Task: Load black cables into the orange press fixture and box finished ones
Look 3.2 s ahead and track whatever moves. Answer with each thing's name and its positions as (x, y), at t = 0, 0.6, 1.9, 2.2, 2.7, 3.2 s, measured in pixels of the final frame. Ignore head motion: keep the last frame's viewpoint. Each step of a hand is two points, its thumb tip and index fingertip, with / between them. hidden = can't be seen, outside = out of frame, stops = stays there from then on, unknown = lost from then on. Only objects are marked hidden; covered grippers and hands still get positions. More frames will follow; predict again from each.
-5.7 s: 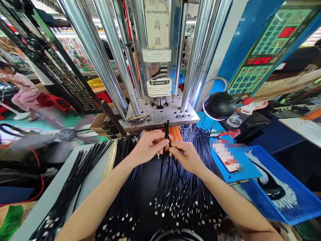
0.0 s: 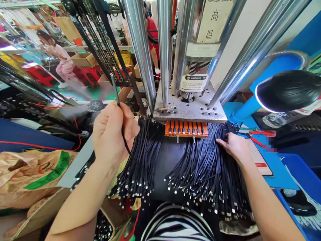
pair of flat black cables: (121, 120) (191, 134) (146, 142) stops
left hand: (122, 102)/(131, 117) (177, 123)/(180, 123) (130, 128)/(129, 132) (131, 129)/(121, 124) (128, 129)/(122, 125) (128, 128)/(124, 125)
right hand: (219, 138)/(225, 138) (210, 139)/(206, 140) (177, 171)/(180, 168) (177, 171)/(180, 168) (227, 147)/(226, 149) (222, 142)/(224, 144)

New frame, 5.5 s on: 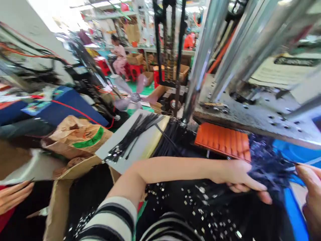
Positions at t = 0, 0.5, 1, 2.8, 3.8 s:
bunch of flat black cables: (241, 188) (138, 123) (139, 131) (151, 131) (151, 131)
pair of flat black cables: (168, 139) (168, 139) (173, 149) (205, 131) (205, 131)
left hand: (280, 200)/(259, 200) (140, 132)/(142, 128) (144, 131)/(137, 131) (199, 121)/(199, 118) (248, 128)/(238, 133)

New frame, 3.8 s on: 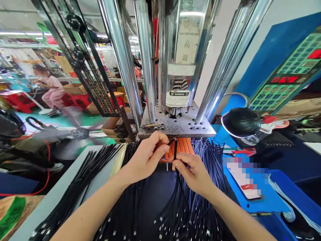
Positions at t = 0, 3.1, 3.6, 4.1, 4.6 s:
pair of flat black cables: (174, 154) (171, 148) stops
pair of flat black cables: hidden hidden hidden (178, 158) (188, 155)
left hand: (168, 145)/(166, 150) (157, 142)/(157, 139) (150, 154)/(146, 157) (187, 143)/(178, 152) (204, 131)/(189, 133)
right hand: (173, 161)/(172, 171) (191, 146)/(191, 146) (198, 157)/(201, 162) (181, 157)/(181, 167) (181, 175)/(178, 176)

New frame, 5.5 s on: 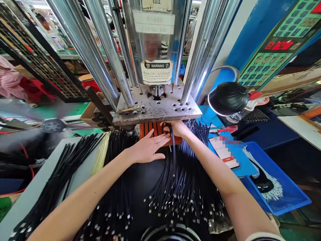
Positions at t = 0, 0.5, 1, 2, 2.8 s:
pair of flat black cables: (172, 141) (166, 137) (165, 133) (165, 133) hidden
pair of flat black cables: hidden hidden hidden (167, 146) (179, 128)
left hand: (164, 156)/(170, 140) (167, 129)/(167, 124) (157, 125)/(156, 122) (164, 146)/(163, 149) (184, 125)/(182, 119)
right hand: (166, 128)/(160, 127) (168, 120)/(167, 120) (177, 130)/(176, 127) (170, 146)/(168, 148) (172, 125)/(174, 130)

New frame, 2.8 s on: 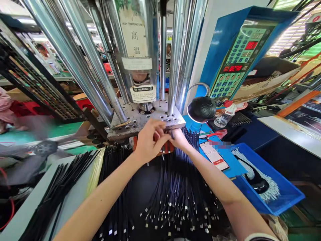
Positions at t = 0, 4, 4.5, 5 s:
left hand: (168, 134)/(167, 129) (113, 163)/(114, 156) unknown

